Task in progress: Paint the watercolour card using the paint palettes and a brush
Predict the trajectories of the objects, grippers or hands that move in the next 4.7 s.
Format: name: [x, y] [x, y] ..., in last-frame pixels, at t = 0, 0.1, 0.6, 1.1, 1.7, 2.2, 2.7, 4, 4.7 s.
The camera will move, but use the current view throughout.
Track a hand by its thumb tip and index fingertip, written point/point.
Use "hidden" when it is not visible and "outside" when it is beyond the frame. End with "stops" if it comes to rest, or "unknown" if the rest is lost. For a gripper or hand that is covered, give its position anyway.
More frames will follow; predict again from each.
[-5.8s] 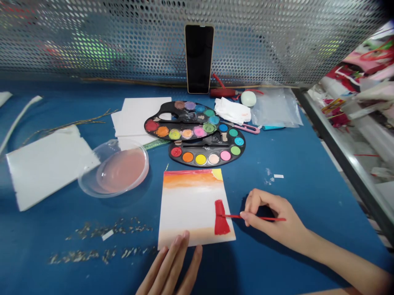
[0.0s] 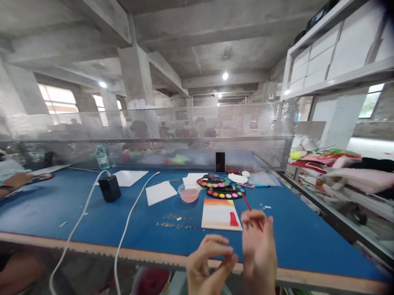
thin red paintbrush: [252, 212] [248, 195] [248, 192] [247, 196] [243, 198] [262, 190] [277, 191] [262, 196] hidden
left hand: [234, 254]/[229, 257] [247, 245]/[241, 245] [238, 238]/[228, 223] [231, 252]/[218, 229] [216, 224]/[213, 217] [184, 196]/[187, 199] [181, 208]/[180, 202] [181, 216]/[178, 207] unknown
right hand: [271, 214]/[251, 218] [263, 195]/[251, 201] [264, 194]/[255, 199] [266, 199]/[256, 208] [257, 198]/[249, 203] [272, 192]/[266, 191] [287, 193]/[281, 195] [268, 194]/[268, 202] [218, 176]/[220, 191]

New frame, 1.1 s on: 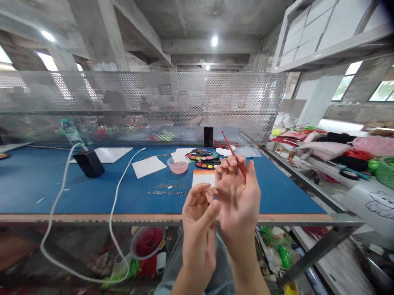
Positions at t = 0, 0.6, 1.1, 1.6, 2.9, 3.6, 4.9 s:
thin red paintbrush: [234, 156] [229, 161] [245, 159] [257, 159] [244, 164] hidden [182, 159]
left hand: [218, 199]/[207, 186] [204, 183]/[201, 180] [172, 168]/[175, 170] [169, 180]/[168, 174] [169, 187]/[166, 180] unknown
right hand: [250, 158]/[242, 164] [242, 161]/[234, 164] [253, 160]/[248, 159] [265, 159]/[260, 162] [250, 161]/[249, 168] [205, 147]/[207, 161] [178, 151]/[184, 164]

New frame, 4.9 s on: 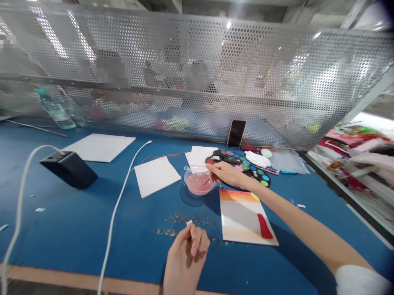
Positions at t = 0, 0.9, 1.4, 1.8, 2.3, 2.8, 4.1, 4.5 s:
thin red paintbrush: [211, 176] [208, 180] [210, 177] [216, 171] [227, 167] [226, 174] [230, 171] [236, 169]
right hand: [204, 164]/[212, 183] [203, 163]/[210, 183] [204, 163]/[211, 183] [222, 149]/[222, 171] [232, 149]/[236, 165] [233, 159]/[232, 176] [233, 152]/[236, 175] [240, 149]/[239, 174]

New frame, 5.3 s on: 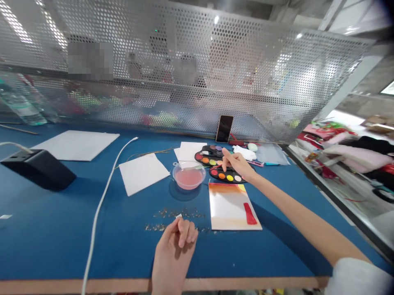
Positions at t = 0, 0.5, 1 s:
thin red paintbrush: [218, 165] [204, 165] [191, 168]
right hand: [224, 147]/[224, 170] [206, 157]/[209, 159] [193, 168]/[192, 169]

